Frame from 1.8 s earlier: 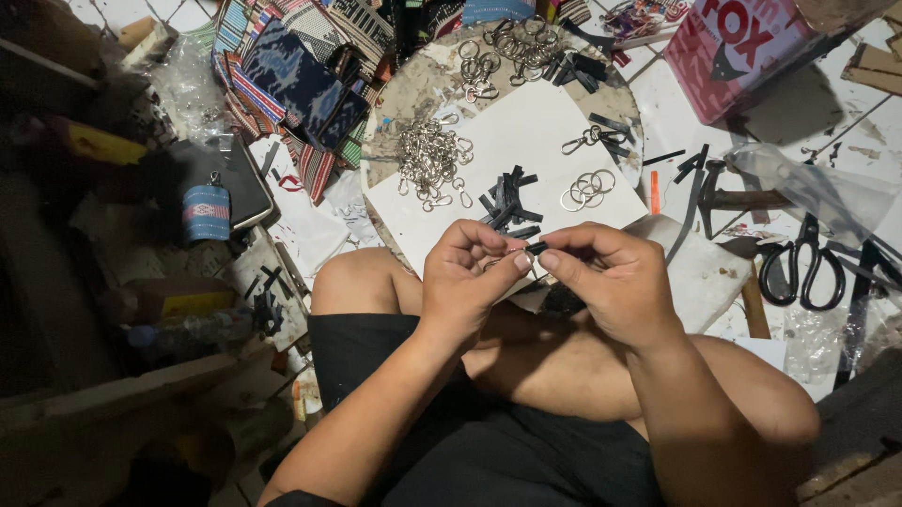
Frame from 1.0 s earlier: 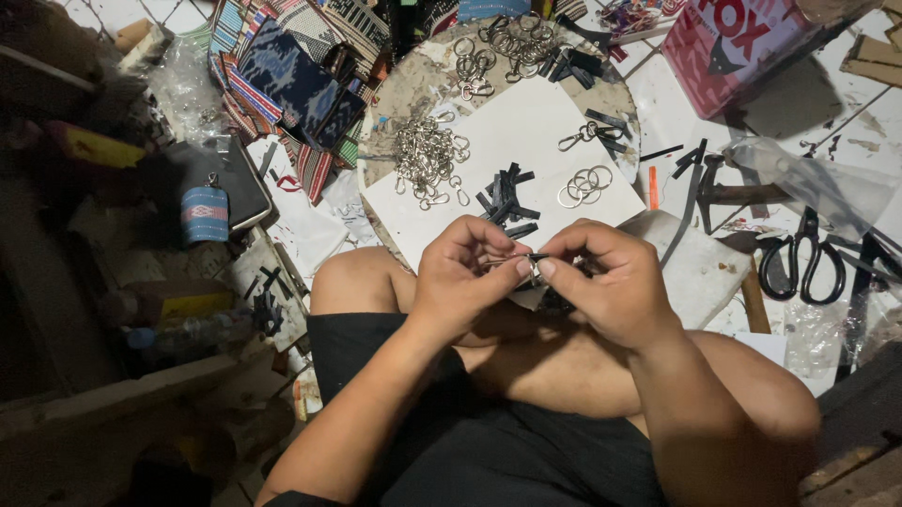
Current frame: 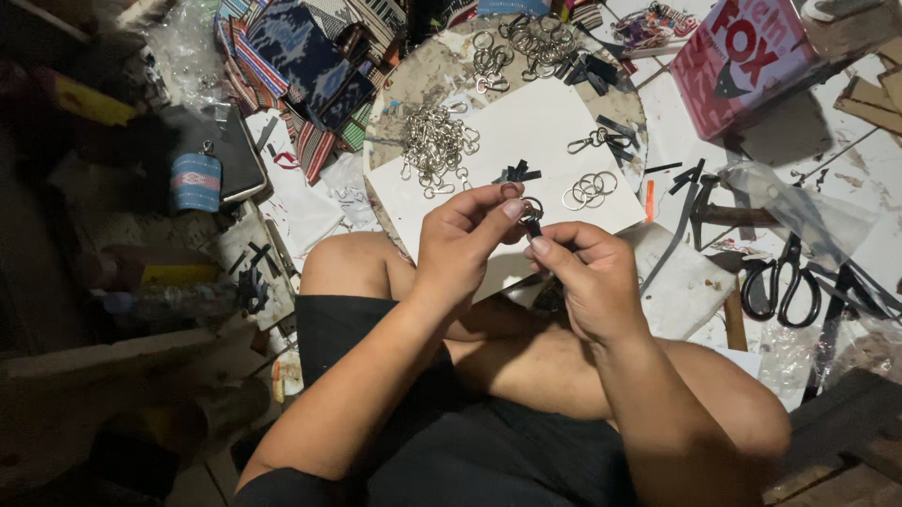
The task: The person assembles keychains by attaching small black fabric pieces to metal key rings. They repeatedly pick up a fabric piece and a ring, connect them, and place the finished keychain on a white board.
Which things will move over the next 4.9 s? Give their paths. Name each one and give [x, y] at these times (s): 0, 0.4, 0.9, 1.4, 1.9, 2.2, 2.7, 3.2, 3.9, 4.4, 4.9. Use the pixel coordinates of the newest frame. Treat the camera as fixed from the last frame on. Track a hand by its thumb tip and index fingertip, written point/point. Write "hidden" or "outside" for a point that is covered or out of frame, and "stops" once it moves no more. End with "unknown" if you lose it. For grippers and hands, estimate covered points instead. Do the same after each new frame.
metal clasp and ring with black strip: [527, 213] [528, 219] [529, 220] [533, 222] [525, 228] [522, 224] [520, 226] [516, 226] [557, 291] hidden hidden
left hand: [518, 204]/[512, 187] [519, 207]/[520, 194] [522, 210]/[522, 197] [524, 214]/[526, 202] [516, 199]/[526, 204] [504, 197]/[518, 198] [509, 208]/[514, 203] [520, 243]/[512, 215] [449, 231]/[447, 220] [465, 227]/[466, 209] [468, 240]/[471, 225]
right hand: [535, 240]/[538, 234] [532, 244]/[535, 237] [526, 249]/[535, 242] [530, 244]/[536, 244] [523, 248]/[528, 254] [525, 241]/[528, 248] [532, 238]/[534, 243] [527, 242]/[528, 248] [574, 289]/[562, 284] [566, 260]/[560, 248] [517, 238]/[513, 223]

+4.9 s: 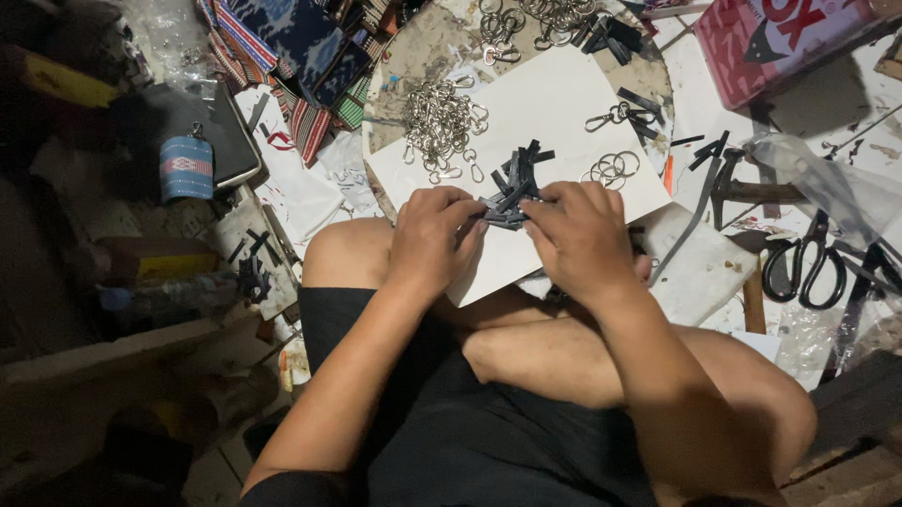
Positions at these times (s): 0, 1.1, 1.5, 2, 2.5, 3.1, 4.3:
black fabric strip: hidden [522, 189] [533, 189] [534, 204] [528, 229] [531, 234] [528, 239]
silver swivel clasp: hidden hidden [392, 143] [498, 205] [512, 227] [521, 232] [488, 232]
left hand: [477, 227]/[481, 210] [417, 162]/[404, 152] [392, 155]/[383, 145] [497, 210]/[501, 190] [510, 225]/[525, 214] [525, 231]/[526, 223] [511, 233]/[512, 217]
right hand: [530, 223]/[525, 208] [535, 196]/[528, 187] [546, 191]/[544, 181] [547, 212]/[548, 193] [539, 235]/[541, 216] [533, 237]/[541, 220] [535, 249]/[546, 248]

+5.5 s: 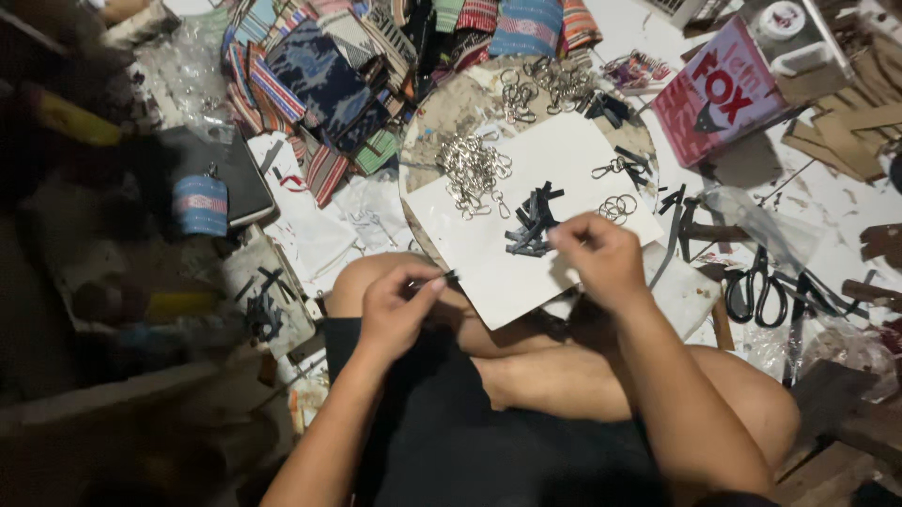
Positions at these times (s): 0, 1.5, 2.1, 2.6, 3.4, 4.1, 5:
black fabric strip: [451, 276] [420, 292] [413, 278] [408, 274] [522, 226] [559, 224] [580, 253]
silver swivel clasp: [421, 282] [396, 300] [391, 286] [386, 282] [493, 247] [534, 240] [539, 269]
silver key ring: hidden hidden hidden hidden [577, 220] [596, 233] [571, 276]
left hand: [442, 281]/[437, 270] [412, 298]/[411, 291] [406, 283]/[405, 276] [401, 280]/[398, 272] [518, 239]/[501, 225] [564, 231]/[549, 216] [568, 268]/[555, 252]
right hand: [555, 241]/[559, 240] [544, 113]/[542, 92] [527, 115]/[524, 94] [545, 91]/[536, 77] [578, 227]/[585, 214] [595, 251]/[600, 246] [595, 261]/[590, 243]

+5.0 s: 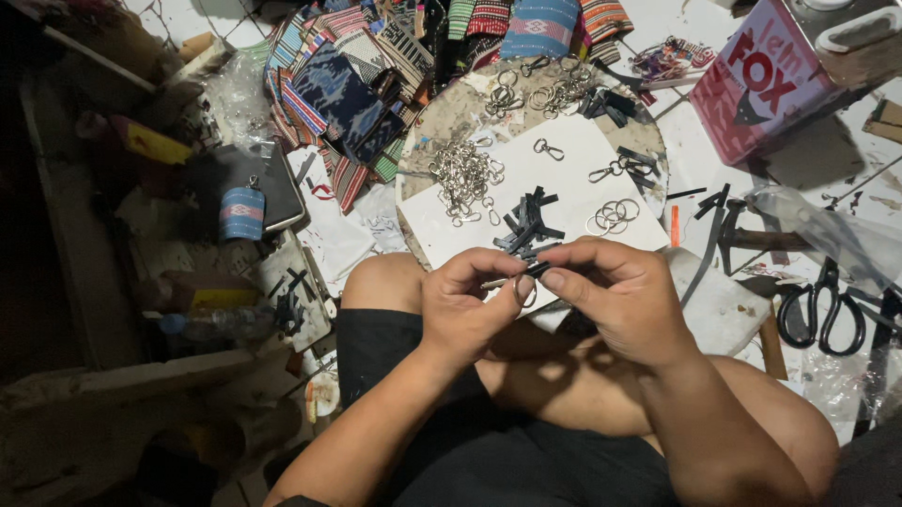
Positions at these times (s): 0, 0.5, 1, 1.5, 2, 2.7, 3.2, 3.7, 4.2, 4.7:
black fabric strip: [536, 268] [538, 274] [534, 274] [533, 257] [529, 261] [527, 257] [522, 255] [531, 253] hidden hidden
silver swivel clasp: [496, 283] [499, 284] [496, 274] [513, 234] [513, 231] [514, 231] [505, 230] [517, 234] hidden hidden
silver key ring: [526, 292] [528, 293] [523, 288] [527, 251] [527, 245] [526, 246] [519, 243] [528, 245] hidden hidden
left hand: [526, 283]/[514, 266] [531, 288]/[518, 266] [525, 280]/[517, 239] [531, 272]/[506, 205] [525, 240]/[518, 208] [515, 235]/[507, 211] [506, 232]/[498, 207] [515, 240]/[506, 215] [585, 333]/[595, 319] [506, 255]/[505, 241]
right hand: [546, 277]/[543, 258] [547, 279]/[550, 266] [539, 280]/[535, 267] [540, 267]/[539, 262] [529, 268]/[531, 265] [529, 260]/[533, 264] [524, 255]/[525, 263] [540, 259]/[542, 257] [615, 252]/[609, 232] [627, 235]/[622, 220]

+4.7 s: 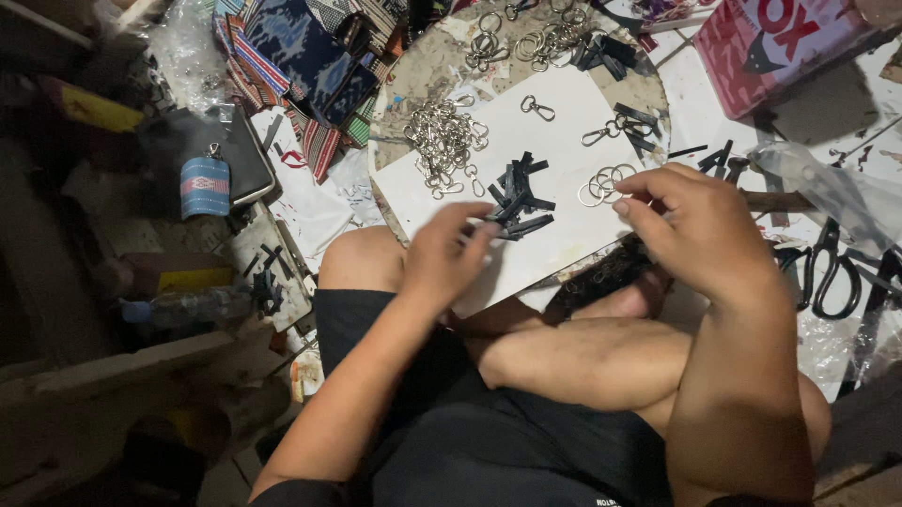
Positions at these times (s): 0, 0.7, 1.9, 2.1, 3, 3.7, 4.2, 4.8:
black fabric strip: hidden hidden hidden hidden [534, 206] [567, 177] [552, 172] [549, 176]
left hand: [492, 228]/[491, 211] [498, 234]/[499, 198] [494, 231]/[501, 219] [498, 231]/[502, 217] [527, 227]/[523, 218] [536, 230]/[530, 214] [456, 210]/[446, 204] [454, 203]/[456, 197]
right hand: [625, 204]/[619, 187] [533, 204]/[528, 187] [526, 234]/[536, 236] [532, 225]/[540, 228] [539, 204]/[542, 200] [564, 183]/[573, 169] [568, 178]/[569, 163] [554, 185]/[557, 166]

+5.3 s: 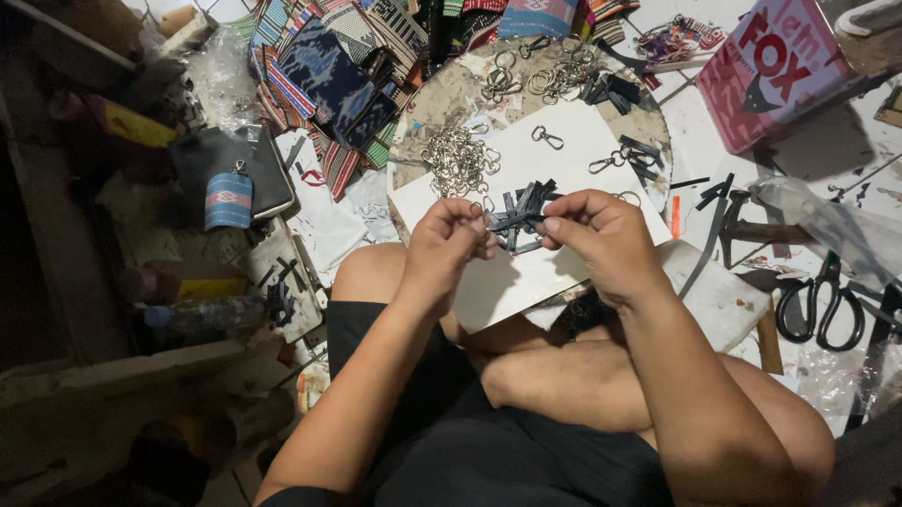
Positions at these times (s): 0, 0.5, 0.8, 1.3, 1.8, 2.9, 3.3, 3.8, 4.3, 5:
black fabric strip: [533, 218] [525, 229] [520, 235] [525, 246] [528, 251] [536, 251] [537, 253] [533, 250] [532, 251] [521, 257]
silver swivel clasp: [488, 220] [509, 229] [513, 233] [504, 239] [498, 244] [501, 250] [492, 256] [488, 252] [487, 255] [483, 258]
left hand: [480, 224]/[477, 213] [500, 224]/[497, 208] [507, 229]/[508, 212] [518, 243]/[510, 230] [518, 247]/[496, 238] [521, 262]/[512, 237] [522, 260]/[509, 243] [516, 254]/[502, 242] [513, 258]/[499, 242] [507, 262]/[496, 247]
right hand: [545, 221]/[547, 207] [538, 234]/[538, 217] [532, 243]/[534, 223] [524, 247]/[533, 230] [526, 273]/[538, 240] [539, 257]/[544, 259] [538, 262]/[545, 263] [554, 247]/[559, 229] [539, 266]/[552, 249] [526, 264]/[537, 265]

